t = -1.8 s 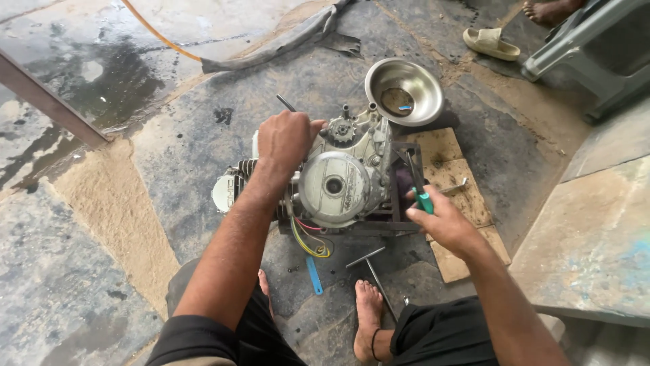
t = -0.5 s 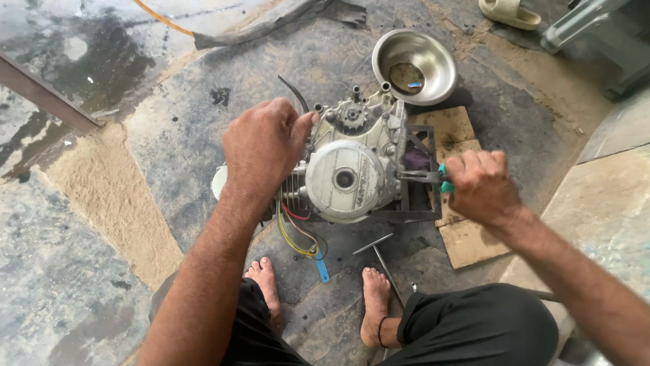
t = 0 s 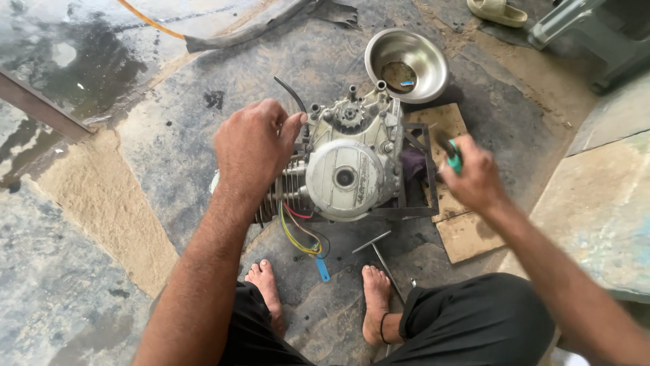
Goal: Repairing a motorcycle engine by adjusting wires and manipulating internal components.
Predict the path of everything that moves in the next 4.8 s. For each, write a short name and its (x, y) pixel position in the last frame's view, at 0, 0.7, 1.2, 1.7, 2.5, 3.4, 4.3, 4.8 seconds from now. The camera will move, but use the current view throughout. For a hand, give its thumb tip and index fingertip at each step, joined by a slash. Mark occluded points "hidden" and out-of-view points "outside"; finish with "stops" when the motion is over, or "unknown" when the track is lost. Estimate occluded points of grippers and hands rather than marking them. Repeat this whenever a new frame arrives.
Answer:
green-handled needle-nose pliers: (451, 154) (327, 286) (288, 250) (283, 239) (290, 255) (286, 250) (388, 277) (464, 147)
sleeved engine wire bundle with yellow and red leads: (284, 216) (239, 235) (238, 224) stops
left hand: (302, 118)/(280, 130) (254, 238)/(250, 153) (251, 207)/(234, 133) (250, 206)/(239, 137) (247, 202)/(243, 138) (252, 196)/(246, 134) (314, 222)/(305, 206) (311, 220)/(305, 227)
right hand: (450, 161)/(450, 161) (327, 336)/(298, 290) (273, 294)/(264, 240) (258, 277)/(255, 238) (283, 257)/(267, 268) (272, 248)/(258, 259) (403, 316)/(366, 304) (461, 146)/(434, 148)

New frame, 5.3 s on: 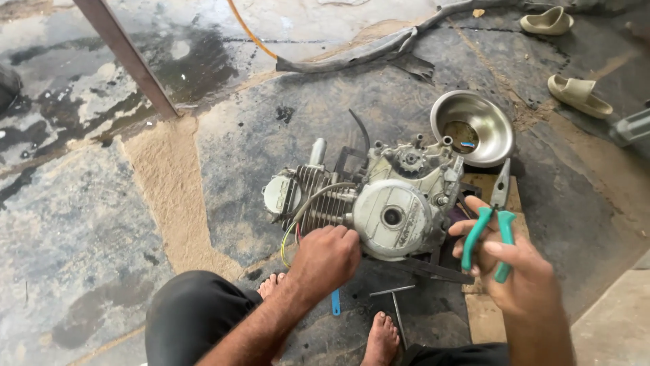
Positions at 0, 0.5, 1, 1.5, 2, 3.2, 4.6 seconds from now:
green-handled needle-nose pliers: (495, 213) (468, 226) (409, 243) (426, 219) (441, 216) (484, 223) (490, 217)
left hand: (355, 245)/(347, 250) (348, 246)/(344, 249) (357, 258)/(350, 253) (351, 248)/(343, 251) (345, 257)/(337, 259) (353, 251)/(345, 250) (353, 241)/(345, 242)
right hand: (493, 246)/(469, 208) (454, 272)/(446, 207) (406, 287)/(387, 229) (415, 255)/(403, 207) (435, 252)/(421, 206) (492, 243)/(463, 207) (495, 233)/(470, 200)

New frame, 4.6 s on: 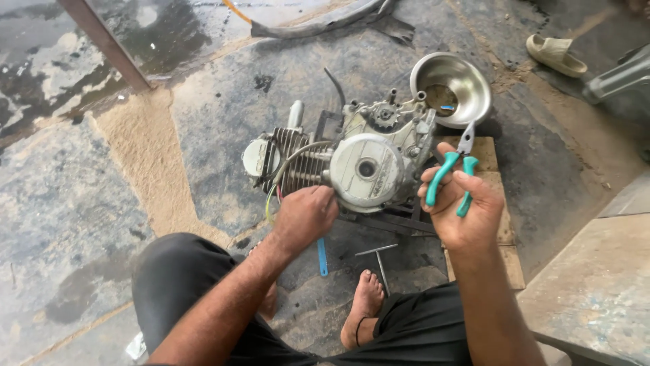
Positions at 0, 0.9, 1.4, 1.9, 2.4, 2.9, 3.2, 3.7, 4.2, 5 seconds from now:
green-handled needle-nose pliers: (460, 162) (431, 169) (421, 173) (430, 179) (404, 186) (375, 198) (373, 199) (416, 181) (433, 174) (432, 175)
left hand: (334, 201)/(326, 202) (316, 207)/(308, 206) (333, 207)/(323, 201) (339, 209)/(333, 212) (337, 202)/(331, 202) (336, 200)/(330, 199) (339, 204)/(329, 203) (337, 211)/(329, 202) (338, 210)/(329, 205) (331, 204)/(324, 213)
right hand: (465, 176)/(442, 148) (431, 184)/(411, 160) (423, 188)/(404, 163) (437, 191)/(413, 164) (405, 228)/(385, 167) (380, 250)/(358, 187) (381, 246)/(359, 185) (414, 225)/(397, 168) (436, 215)/(418, 163) (431, 210)/(414, 162)

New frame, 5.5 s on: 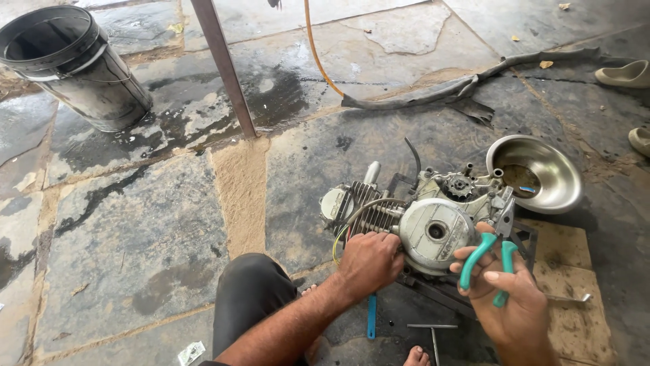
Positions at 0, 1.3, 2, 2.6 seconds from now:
left hand: (399, 251)/(390, 252) (401, 253)/(394, 252) (332, 302)/(336, 302) outside
right hand: (495, 276)/(481, 228) (492, 276)/(479, 230) (501, 278)/(488, 231) (502, 269)/(492, 222)

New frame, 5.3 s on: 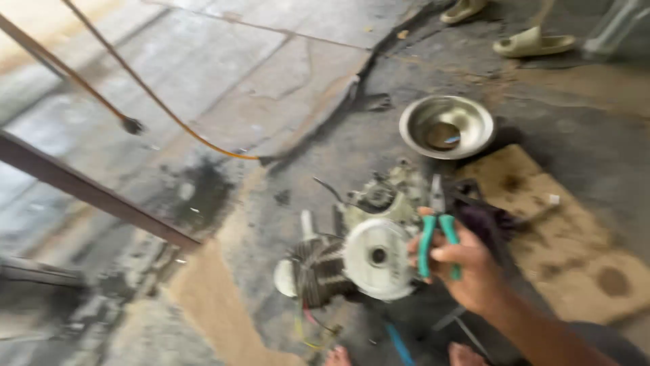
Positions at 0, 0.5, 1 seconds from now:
green-handled needle-nose pliers: (438, 222) (450, 214) (456, 216)
right hand: (437, 246)/(419, 206) (452, 243)/(430, 201) (456, 251)/(446, 188)

